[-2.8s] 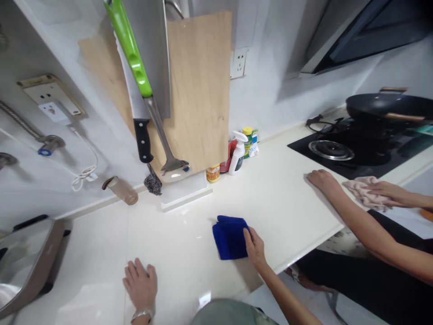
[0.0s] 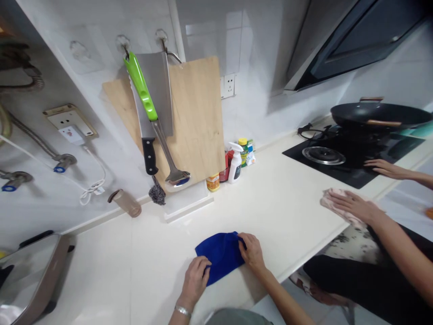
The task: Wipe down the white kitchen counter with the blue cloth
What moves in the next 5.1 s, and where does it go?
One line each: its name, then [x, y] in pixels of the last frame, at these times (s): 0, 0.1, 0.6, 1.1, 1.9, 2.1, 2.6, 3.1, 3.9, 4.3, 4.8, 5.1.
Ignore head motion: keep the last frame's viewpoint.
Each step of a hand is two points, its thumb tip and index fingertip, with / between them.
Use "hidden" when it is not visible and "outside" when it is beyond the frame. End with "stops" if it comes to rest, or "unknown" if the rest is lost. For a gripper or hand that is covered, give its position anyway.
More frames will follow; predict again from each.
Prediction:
blue cloth: [221, 255] [220, 253] [221, 256] [220, 257] [228, 254] [227, 254] [219, 234] [222, 250] [217, 230] [208, 212] [210, 257] [212, 265]
left hand: [207, 268]/[212, 265] [205, 266]/[210, 262] [200, 251]/[203, 246] [200, 252]/[203, 243] [205, 248]/[207, 247] [205, 245]/[206, 246] [196, 253]/[202, 248] [203, 278]/[206, 274] [184, 211]/[184, 211] [169, 218]/[167, 216] [179, 227]/[179, 231] [185, 256]/[187, 251]
right hand: [241, 241]/[236, 236] [238, 239]/[234, 234] [244, 240]/[239, 235] [235, 238]/[231, 235] [245, 238]/[241, 236] [245, 235]/[244, 235] [248, 236]/[242, 236] [254, 255]/[247, 249] [239, 199]/[236, 199] [246, 204]/[242, 201] [224, 215]/[222, 217] [238, 241]/[234, 238]

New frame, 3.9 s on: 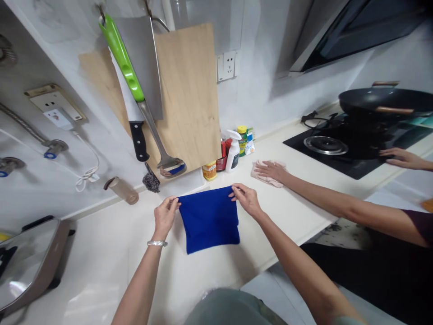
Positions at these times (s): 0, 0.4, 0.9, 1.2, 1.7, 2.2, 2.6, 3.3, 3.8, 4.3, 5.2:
blue cloth: [210, 218] [198, 200] [202, 243] [203, 251] [210, 255] [210, 261] [207, 222] [205, 252] [205, 248] [239, 209] [220, 206]
left hand: [177, 200]/[177, 199] [159, 207]/[158, 204] [173, 215]/[174, 219] [177, 242]/[180, 238] [181, 260]/[181, 250] [184, 250]/[187, 247] [178, 220]/[182, 217] [195, 260]/[196, 261] [172, 254]/[170, 245] [160, 240]/[152, 233] [159, 238]/[151, 232]
right hand: [232, 188]/[230, 188] [237, 193]/[234, 190] [217, 204]/[216, 206] [230, 229]/[227, 226] [230, 235]/[231, 225] [232, 241]/[233, 240] [225, 246]/[219, 239] [192, 243]/[189, 237] [202, 262]/[191, 251] [233, 215]/[227, 204] [210, 213]/[209, 201]

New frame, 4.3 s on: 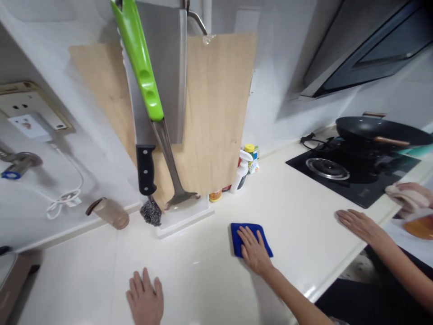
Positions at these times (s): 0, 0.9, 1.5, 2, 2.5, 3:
blue cloth: [250, 240] [228, 236] [284, 289] [275, 222] [233, 219] [201, 293]
right hand: [243, 247]/[236, 233] [216, 245]/[215, 229] [281, 302]/[267, 278] [267, 224]/[264, 212] [223, 225]/[224, 210] [191, 312]/[182, 290]

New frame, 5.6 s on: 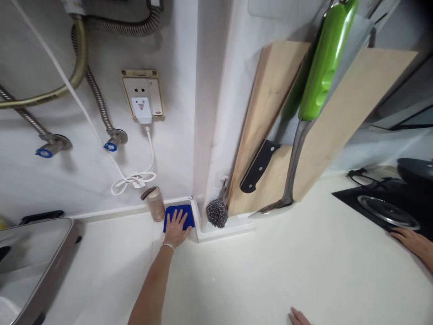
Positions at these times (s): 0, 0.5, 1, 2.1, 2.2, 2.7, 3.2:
blue cloth: [179, 218] [179, 217] [180, 253] outside outside outside outside
left hand: [189, 227]/[187, 214] [191, 226]/[189, 212] [195, 270]/[190, 246] outside outside outside outside

